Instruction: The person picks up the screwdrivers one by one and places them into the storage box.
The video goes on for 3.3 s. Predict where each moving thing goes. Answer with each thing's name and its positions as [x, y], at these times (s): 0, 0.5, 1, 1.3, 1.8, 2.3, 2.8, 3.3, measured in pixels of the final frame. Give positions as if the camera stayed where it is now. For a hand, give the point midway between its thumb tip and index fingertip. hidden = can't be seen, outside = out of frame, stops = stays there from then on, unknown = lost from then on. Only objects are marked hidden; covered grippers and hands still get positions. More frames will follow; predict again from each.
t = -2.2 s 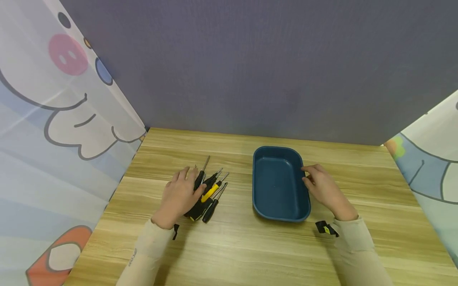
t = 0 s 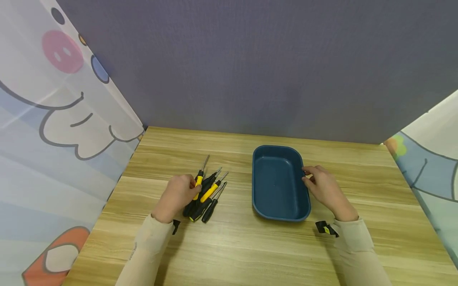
yellow-handled screwdriver: [199, 180] [220, 174] [251, 169] [268, 168] [285, 168] [286, 181] [285, 188] [285, 188]
left hand: [195, 191] [217, 187] [248, 180] [265, 177] [286, 177] [290, 184] stops

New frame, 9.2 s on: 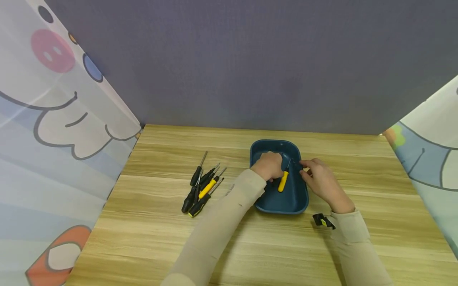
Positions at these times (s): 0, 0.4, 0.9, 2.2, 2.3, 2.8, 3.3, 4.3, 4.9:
black screwdriver with yellow end cap: hidden hidden hidden [206, 195] [206, 195] [206, 195] [203, 198] [221, 187] [261, 167]
left hand: [282, 174] [282, 176] [282, 172] [213, 201] [209, 204] [201, 206] [199, 208] [218, 199] [261, 172]

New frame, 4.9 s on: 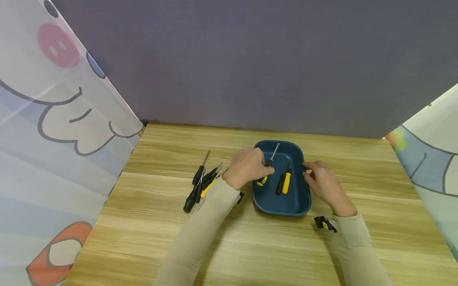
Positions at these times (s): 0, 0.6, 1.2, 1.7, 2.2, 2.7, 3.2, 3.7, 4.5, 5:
black screwdriver with yellow end cap: [267, 168] [280, 169] [275, 184] [272, 181] stops
yellow-handled screwdriver: [208, 188] [208, 188] [208, 188] [208, 188] [208, 188] [208, 188] [208, 188] [215, 182] stops
left hand: [265, 173] [281, 172] [282, 175] [283, 174] [267, 178] [241, 187] [212, 193] stops

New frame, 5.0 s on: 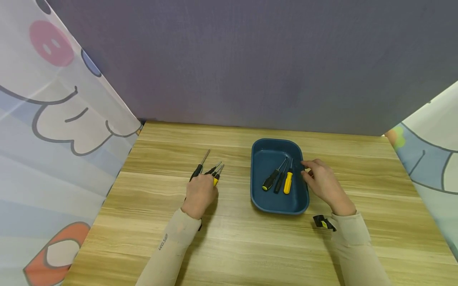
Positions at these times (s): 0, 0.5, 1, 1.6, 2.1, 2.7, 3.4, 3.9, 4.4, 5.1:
yellow-handled screwdriver: [215, 181] [218, 180] [235, 170] [270, 160] [280, 163] [283, 176] stops
left hand: [209, 191] [214, 190] [232, 180] [267, 169] [282, 168] [284, 174] [282, 174] [256, 177] [231, 187] [191, 196]

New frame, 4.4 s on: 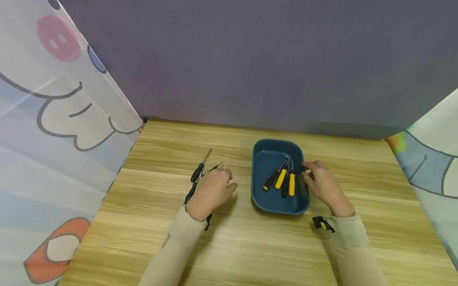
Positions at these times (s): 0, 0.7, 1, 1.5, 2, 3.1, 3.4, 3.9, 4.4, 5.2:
large black screwdriver: [191, 192] [191, 192] [191, 192] [193, 189] [194, 189] [204, 178] [219, 170] [253, 160] [284, 161] [284, 182]
left hand: [232, 186] [192, 194] [186, 197] [188, 202] [189, 202] [200, 192] [216, 184] [250, 171] [284, 171] [289, 178]

